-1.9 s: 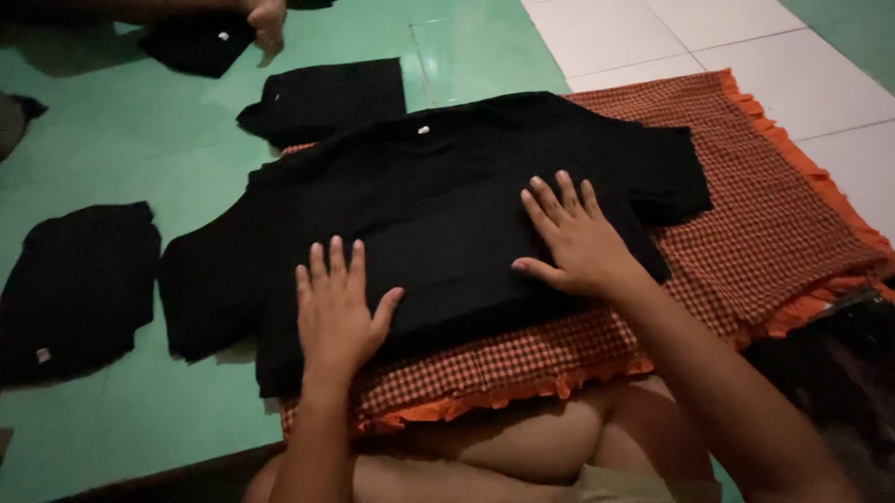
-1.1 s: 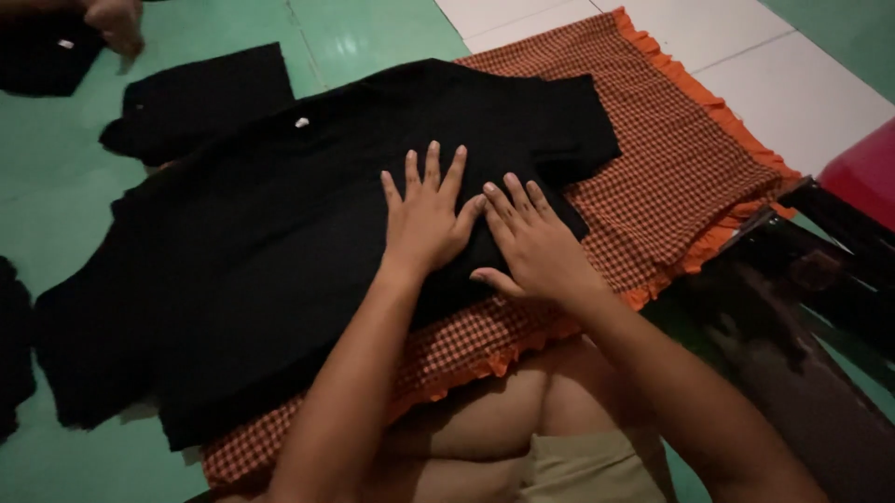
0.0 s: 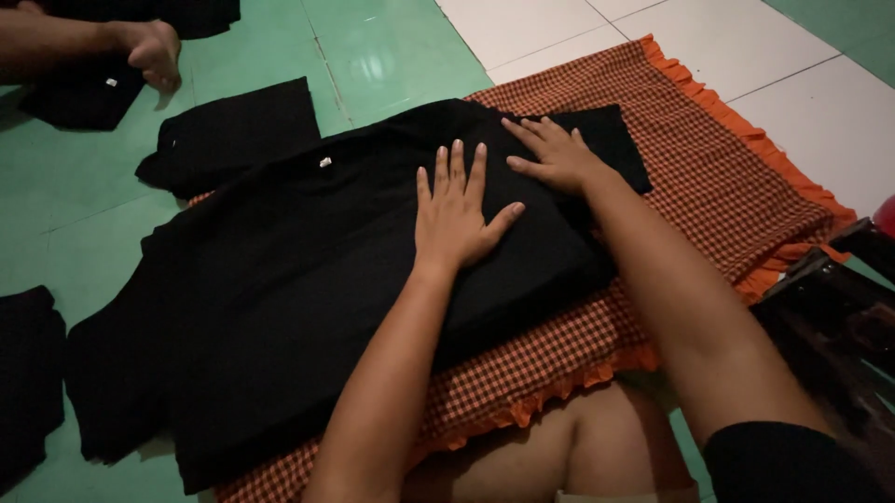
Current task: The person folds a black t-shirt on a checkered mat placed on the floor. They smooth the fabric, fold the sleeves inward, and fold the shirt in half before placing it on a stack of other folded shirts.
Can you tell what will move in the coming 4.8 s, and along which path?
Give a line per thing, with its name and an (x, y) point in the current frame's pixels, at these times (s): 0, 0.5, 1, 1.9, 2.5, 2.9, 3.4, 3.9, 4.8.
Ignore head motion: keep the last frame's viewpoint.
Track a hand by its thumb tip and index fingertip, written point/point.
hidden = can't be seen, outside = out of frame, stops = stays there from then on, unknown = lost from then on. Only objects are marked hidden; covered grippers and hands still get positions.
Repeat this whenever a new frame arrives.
left hand: (524, 211)/(482, 149) (527, 214)/(484, 148) (462, 171)/(469, 133) (476, 160)/(449, 102) (497, 167)/(465, 114) (496, 170)/(458, 121) (442, 181)/(397, 131) (420, 176)/(378, 137) (412, 197)/(380, 150)
right hand: (504, 160)/(503, 122) (504, 165)/(502, 129) (503, 264)/(500, 201) (491, 313)/(480, 243) (497, 309)/(486, 243) (574, 202)/(578, 176) (480, 276)/(479, 215) (456, 308)/(447, 249) (418, 175)/(416, 106)

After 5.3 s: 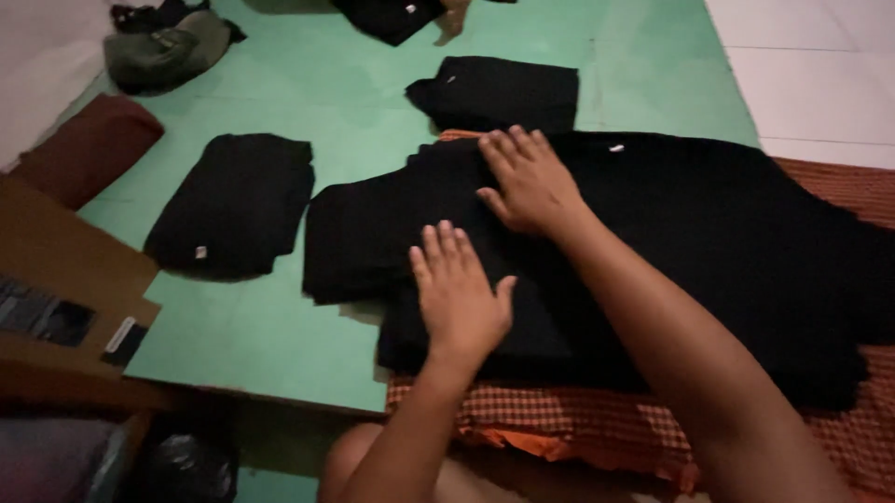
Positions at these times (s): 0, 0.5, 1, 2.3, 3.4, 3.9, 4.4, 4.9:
black t-shirt: (234, 203) (234, 203) (234, 203) (234, 203) (234, 203) (246, 190) (255, 176) (373, 93)
left hand: (514, 281)/(458, 233) (411, 234)/(403, 212) (387, 228)/(377, 213) (432, 203)/(430, 175) (282, 221)/(243, 192) (277, 219)/(266, 204) (206, 183)/(214, 177) (299, 99)/(333, 71)
right hand: (480, 195)/(483, 139) (437, 222)/(446, 167) (409, 271)/(411, 218) (425, 314)/(423, 255) (444, 333)/(462, 252) (445, 338)/(465, 252) (443, 336)/(466, 250) (533, 274)/(528, 223)

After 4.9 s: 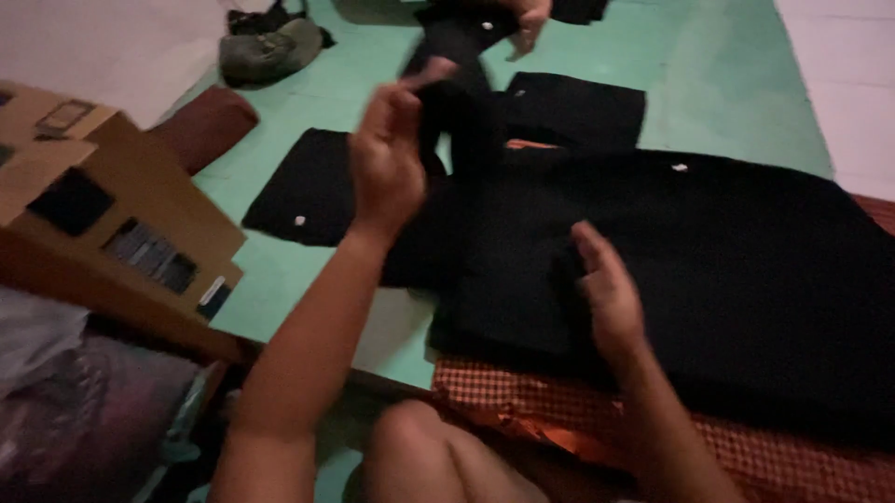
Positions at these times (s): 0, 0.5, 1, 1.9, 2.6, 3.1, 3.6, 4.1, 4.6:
black t-shirt: (454, 98) (780, 273) (701, 318) (764, 357) (749, 400) (708, 400) (711, 403) (721, 395) (749, 425)
left hand: (409, 96)/(437, 75) (635, 205)/(665, 225) (636, 349)/(625, 274) (639, 355)/(671, 349) (610, 447)/(643, 410) (619, 313)/(590, 267) (619, 312)/(603, 257) (617, 320)/(611, 290) (605, 336)/(646, 321)
right hand: (586, 274)/(584, 227) (843, 280)/(764, 241) (737, 353)/(765, 321) (785, 397)/(789, 361) (759, 414)/(798, 362) (732, 404)/(769, 348) (732, 398)/(795, 343) (720, 332)/(737, 283) (764, 356)/(760, 339)

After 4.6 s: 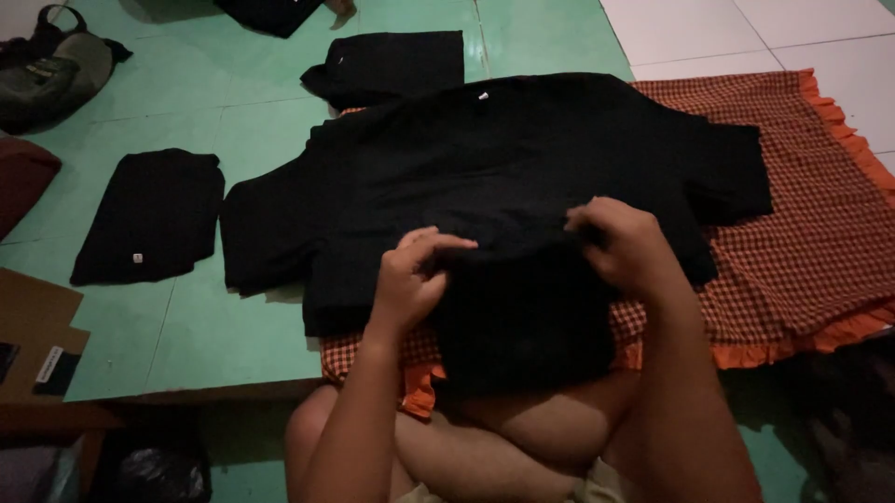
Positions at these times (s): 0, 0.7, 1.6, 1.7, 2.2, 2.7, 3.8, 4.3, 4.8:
black t-shirt: (522, 307) (520, 318) (526, 327) (526, 327) (527, 309) (520, 277) (512, 264) stops
left hand: (446, 272)/(467, 247) (470, 372)/(493, 357) (470, 292)/(474, 253) (464, 291)/(468, 260) (438, 184)/(441, 179) (439, 141)/(429, 125) (422, 116)/(406, 107) (448, 138)/(427, 138) (442, 148)/(412, 150)
right hand: (579, 244)/(570, 230) (594, 377)/(585, 366) (560, 280)/(544, 242) (560, 277)/(540, 246) (560, 168)/(548, 152) (533, 132)/(543, 104) (531, 129)/(516, 84) (496, 179)/(510, 144) (446, 176)/(442, 160)

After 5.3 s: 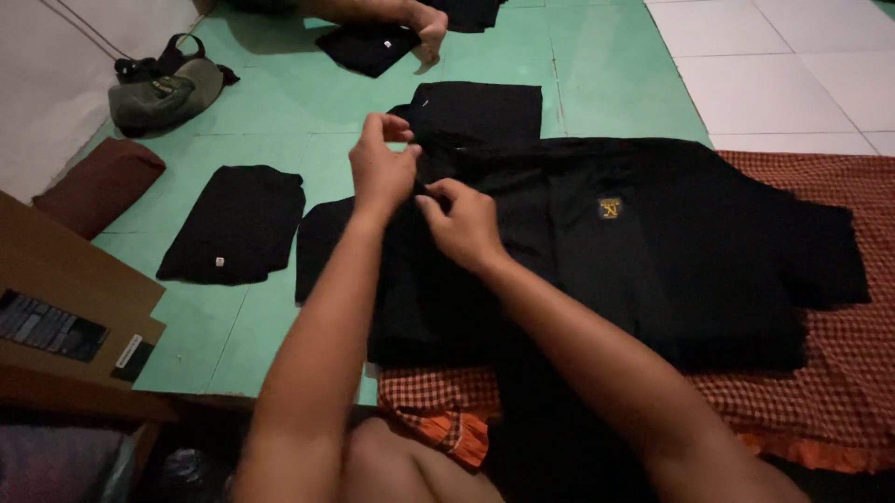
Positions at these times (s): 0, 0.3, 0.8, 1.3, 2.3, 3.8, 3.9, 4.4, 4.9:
black t-shirt: (580, 314) (576, 311) (561, 322) (576, 315) (582, 307) (565, 302) (564, 304) (575, 298) (575, 309)
left hand: (414, 147)/(401, 128) (398, 168)/(412, 168) (509, 228)/(508, 184) (558, 200)/(552, 177) (566, 146)/(564, 142) (528, 181)/(525, 143) (530, 181)/(526, 142) (665, 416)/(648, 345) (643, 410)/(615, 369)
right hand: (422, 198)/(423, 188) (420, 270)/(420, 218) (545, 211)/(541, 177) (673, 186)/(676, 141) (730, 158)/(746, 154) (640, 178)/(633, 128) (639, 183)/(632, 139) (708, 279)/(677, 269) (739, 242)/(732, 251)

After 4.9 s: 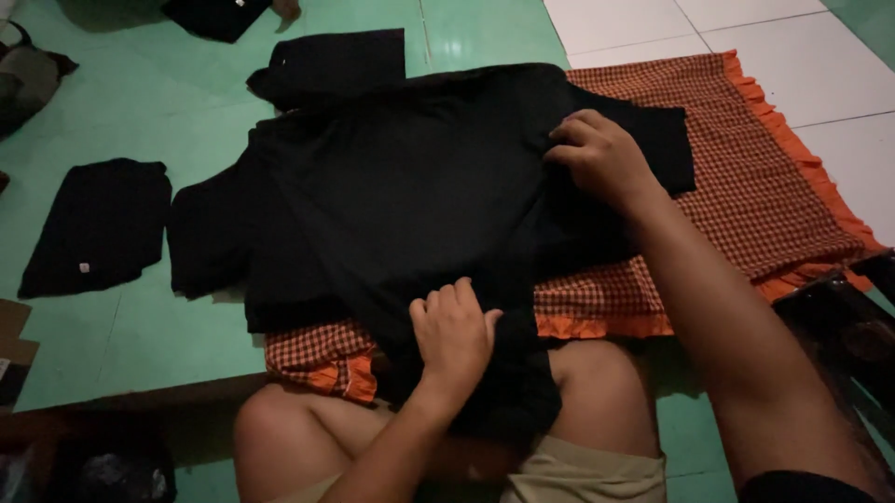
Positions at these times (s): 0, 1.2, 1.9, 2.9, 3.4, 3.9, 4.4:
black t-shirt: (427, 238) (459, 238) (487, 241) (482, 236) (487, 240) (491, 236) (491, 234)
left hand: (496, 315)/(465, 284) (639, 330)/(621, 331) (507, 128)/(501, 85) (541, 116)/(533, 98) (554, 82)/(576, 75) (550, 63)/(569, 50) (541, 54)/(560, 40)
right hand: (559, 147)/(558, 158) (563, 88)/(563, 68) (571, 102)/(571, 73) (549, 193)/(581, 136) (595, 220)/(615, 209) (616, 212)/(632, 204) (619, 233)/(611, 204)

